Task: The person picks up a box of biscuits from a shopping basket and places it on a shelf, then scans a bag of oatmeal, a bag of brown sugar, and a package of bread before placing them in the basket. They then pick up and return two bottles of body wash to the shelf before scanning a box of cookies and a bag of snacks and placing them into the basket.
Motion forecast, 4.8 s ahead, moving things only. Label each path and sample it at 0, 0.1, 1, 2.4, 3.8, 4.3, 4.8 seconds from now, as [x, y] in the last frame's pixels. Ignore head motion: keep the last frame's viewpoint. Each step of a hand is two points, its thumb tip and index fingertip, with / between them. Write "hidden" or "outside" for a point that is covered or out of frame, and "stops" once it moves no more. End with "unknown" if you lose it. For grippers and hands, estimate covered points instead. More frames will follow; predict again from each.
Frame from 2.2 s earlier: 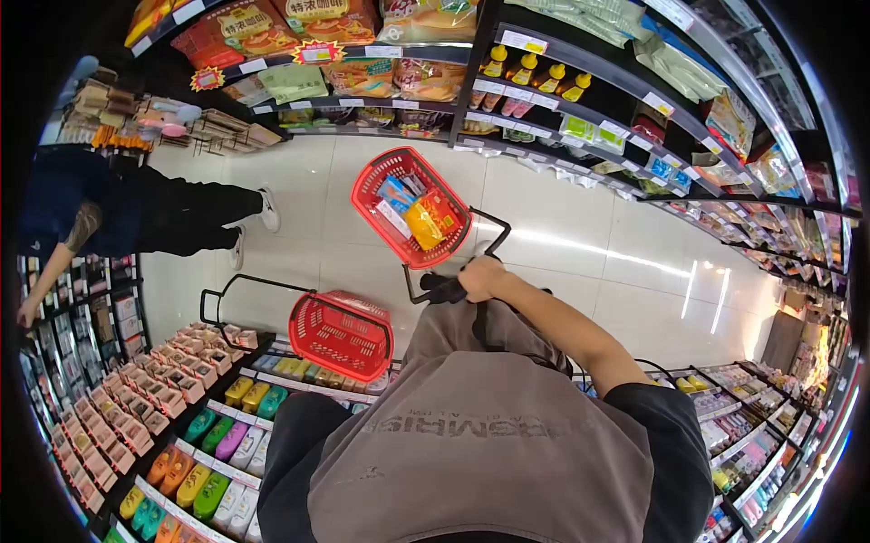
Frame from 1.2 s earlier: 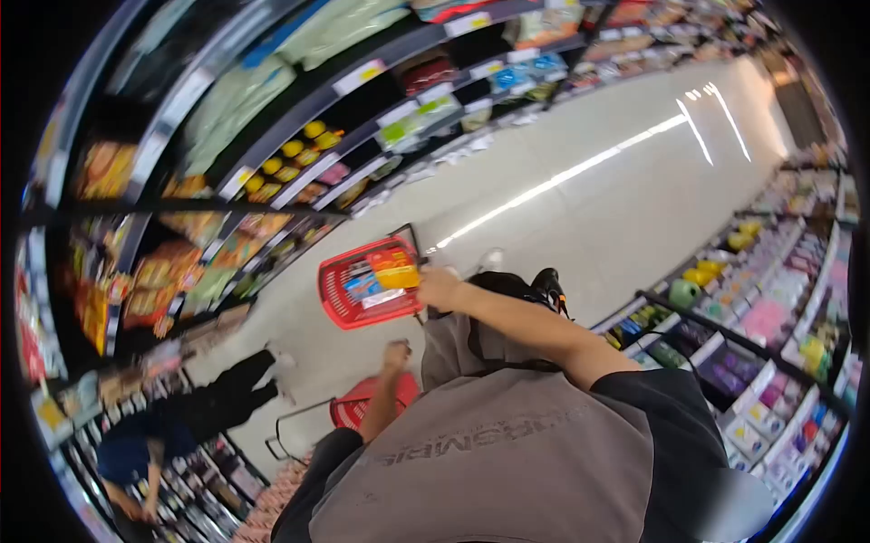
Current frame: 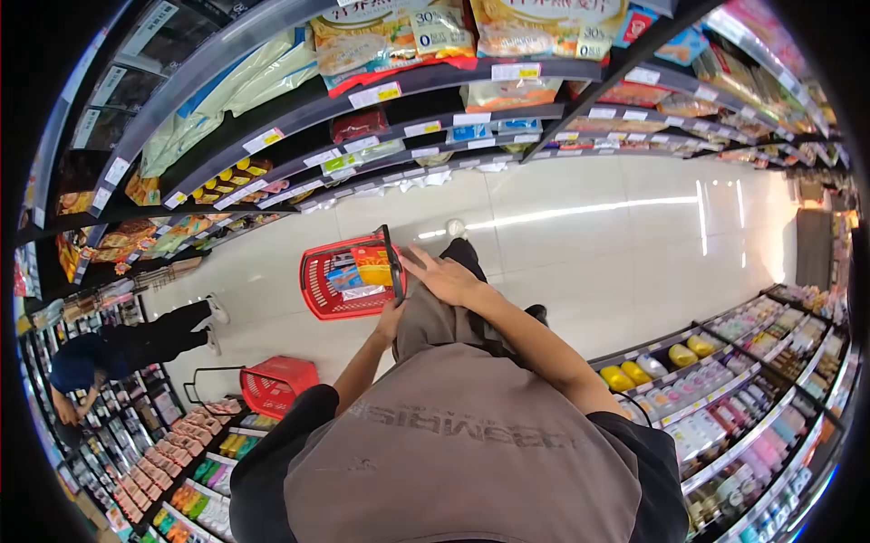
red shopping basket with black handle: [353, 278] [360, 272] [415, 248] [540, 220] [674, 220] [724, 205] [723, 204]
left hand: [407, 299]/[411, 302] [407, 284]/[410, 291] [485, 212]/[489, 220] [666, 200]/[654, 208] [760, 226]/[753, 227] [790, 214]/[786, 216] [770, 221]/[767, 218]
right hand: [431, 279]/[409, 251] [443, 257]/[418, 237] [597, 199]/[581, 173] [673, 202]/[662, 199] [762, 211]/[757, 208] [788, 203]/[785, 195] [772, 208]/[768, 200]

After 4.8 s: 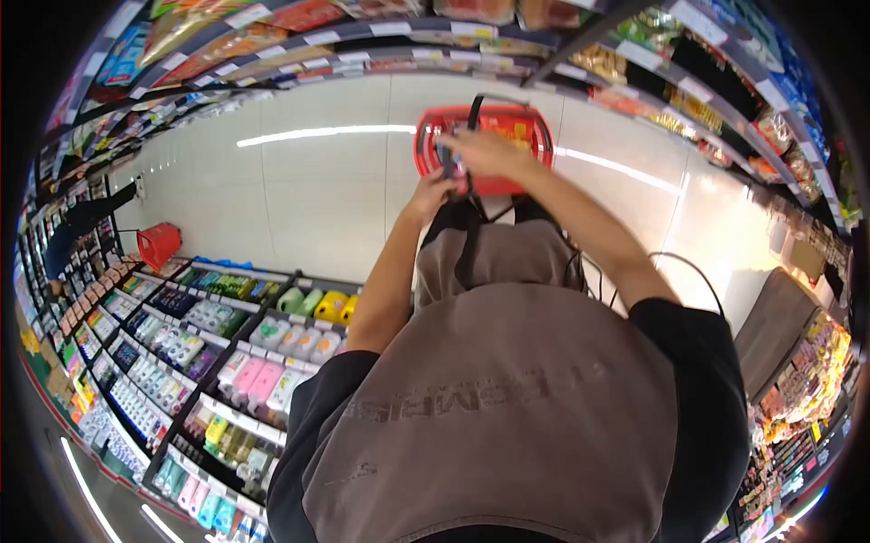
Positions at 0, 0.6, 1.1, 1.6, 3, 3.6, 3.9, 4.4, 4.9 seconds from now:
blue pack of wafer biscuits: [452, 145] [452, 145] [452, 145] [452, 145] [371, 163] [182, 192] [178, 170] [107, 90] [121, 79]
left hand: [459, 184]/[461, 177] [403, 185]/[408, 183] [405, 200]/[405, 198] [403, 213]/[401, 214] [334, 189]/[347, 188] [166, 217]/[178, 203] [168, 187]/[182, 184] [106, 107]/[104, 104] [100, 94]/[113, 86]
right hand: [465, 157]/[447, 137] [490, 188]/[498, 182] [502, 204]/[506, 206] [478, 201]/[482, 204] [395, 169]/[425, 165] [208, 172]/[229, 162] [184, 154]/[204, 147] [119, 85]/[125, 65] [135, 70]/[133, 52]

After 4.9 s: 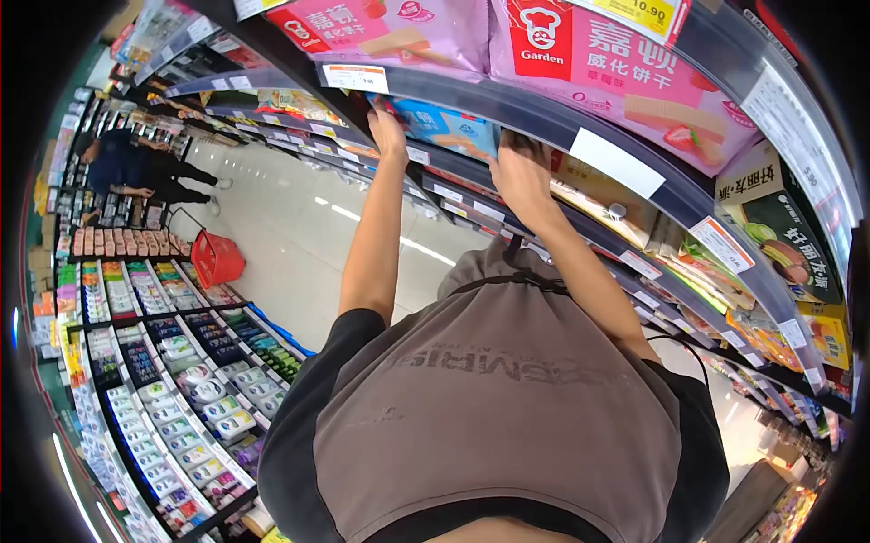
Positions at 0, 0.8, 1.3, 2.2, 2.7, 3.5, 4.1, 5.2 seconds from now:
left hand: [376, 96]/[387, 102] [477, 317]/[474, 311] [459, 291]/[456, 287] [469, 408]/[468, 405] [463, 390]/[463, 388] [516, 420]/[512, 415] [583, 396]/[579, 393] [456, 438]/[460, 438]
right hand: [492, 158]/[509, 130] [515, 327]/[531, 315] [535, 390]/[537, 394] [522, 418]/[527, 417] [536, 442]/[540, 441] [589, 447]/[592, 443] [605, 436]/[606, 431] [535, 424]/[536, 419]

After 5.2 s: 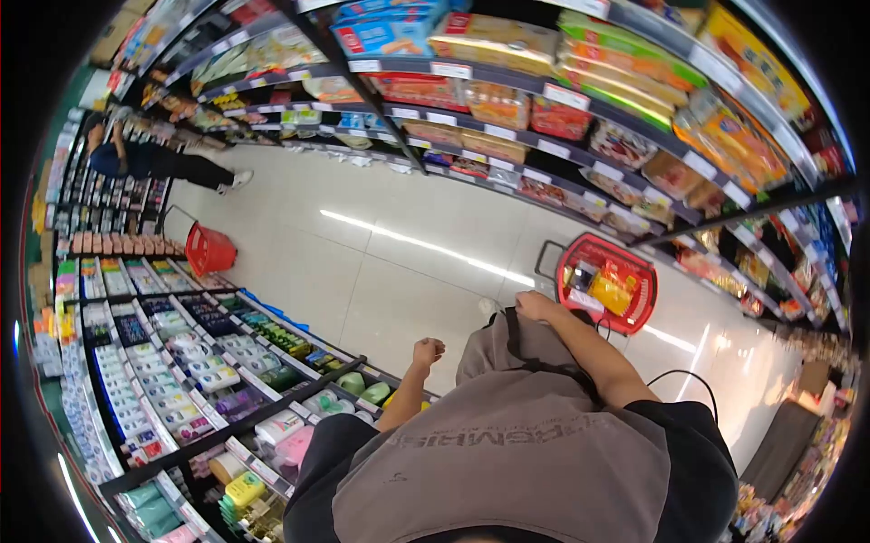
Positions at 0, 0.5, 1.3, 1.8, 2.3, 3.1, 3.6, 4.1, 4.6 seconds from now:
white and blue bag of oatmeal: hidden hidden hidden [240, 66] [240, 66] [235, 68] [233, 70] [236, 71] [228, 98]
left hand: [438, 343]/[443, 344] [410, 333]/[407, 335] [302, 281]/[308, 285] [232, 161]/[236, 164] [236, 126]/[240, 124] [209, 62]/[213, 61] [208, 69]/[216, 71] [215, 70]/[225, 69] [195, 104]/[205, 97]
right hand: [522, 309]/[523, 307] [519, 279]/[523, 285] [305, 153]/[312, 153] [272, 180]/[279, 182] [233, 95]/[234, 92] [235, 53]/[241, 50] [225, 62]/[232, 54] [220, 72]/[228, 63] [218, 93]/[230, 91]

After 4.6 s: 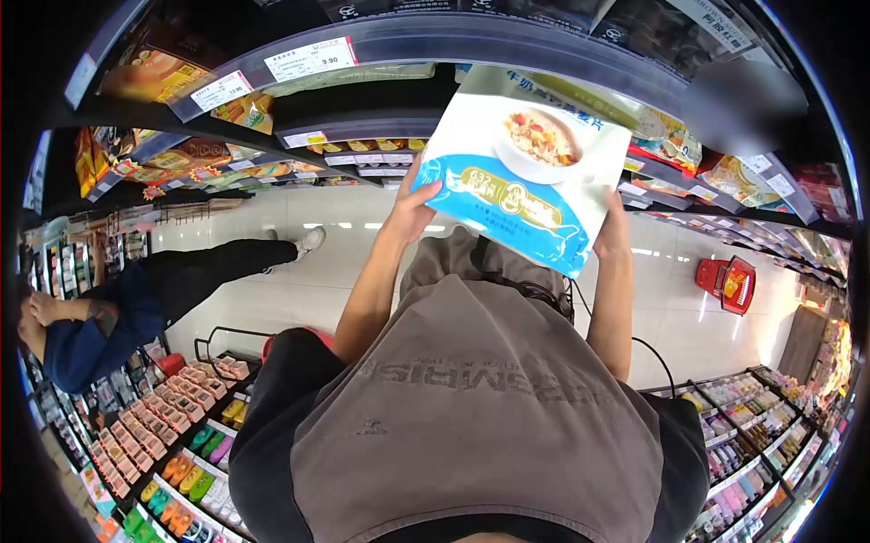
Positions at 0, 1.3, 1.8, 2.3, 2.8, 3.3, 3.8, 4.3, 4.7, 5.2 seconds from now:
white and blue bag of oatmeal: [525, 166] [624, 244] [679, 279] [666, 261] [713, 280] [739, 357] [736, 355] [703, 275] [736, 281] [736, 292]
black handheld barcode scanner: [568, 268] [568, 268] [568, 268] [671, 341] [693, 360] [750, 365] [725, 348] [719, 343] [648, 290] [549, 233]
left hand: [439, 182]/[441, 151] [625, 269]/[616, 249] [708, 313]/[705, 295] [739, 313]/[744, 322] [791, 329]/[790, 332] [799, 378]/[803, 370] [796, 361]/[795, 354] [759, 301]/[751, 295] [778, 291]/[770, 285] [772, 303]/[766, 288]
right hand: [601, 186]/[591, 173] [694, 308]/[687, 290] [760, 410]/[761, 370] [727, 328]/[721, 320] [685, 355]/[679, 359] [793, 410]/[783, 396] [791, 391]/[779, 381] [717, 344]/[717, 341] [793, 311]/[786, 300] [782, 316]/[779, 313]

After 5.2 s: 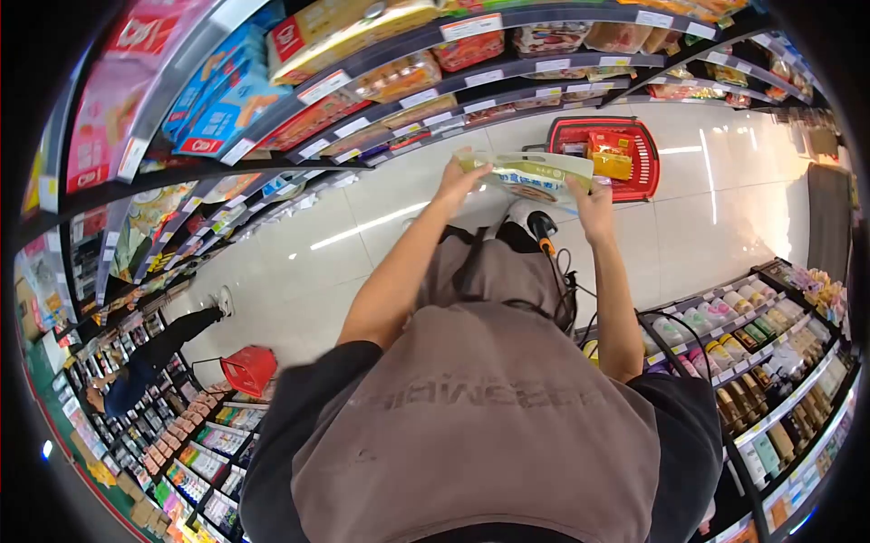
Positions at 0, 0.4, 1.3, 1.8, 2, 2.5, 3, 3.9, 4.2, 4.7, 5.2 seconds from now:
white and blue bag of oatmeal: [527, 176] [602, 166] [602, 154] stops
black handheld barcode scanner: [541, 228] [541, 228] [541, 228] [541, 228] [541, 228] [541, 228] [541, 228] [541, 228] [323, 264] [203, 294] [187, 293]
clear and red bag of brown sugar: [194, 224] [194, 224] [194, 224] [194, 224] [194, 224] [194, 224] [194, 229] [171, 259] [160, 301] [130, 323] [126, 325]
left hand: [498, 173]/[480, 152] [568, 147]/[552, 141] [354, 274]/[363, 272] [320, 315]/[330, 313] [298, 315]/[306, 314] [230, 318]/[233, 316] [198, 307]/[202, 306] [177, 283]/[188, 280] [169, 281]/[179, 276] [130, 311]/[134, 309] [125, 310]/[127, 308]
right hand: [569, 180]/[566, 177] [631, 159]/[632, 163] [397, 245]/[403, 237] [312, 294]/[318, 288] [283, 295]/[289, 290] [214, 210]/[217, 210] [200, 203]/[204, 199] [184, 246]/[186, 244] [160, 307]/[162, 305] [200, 296]/[211, 294] [185, 297]/[191, 292]

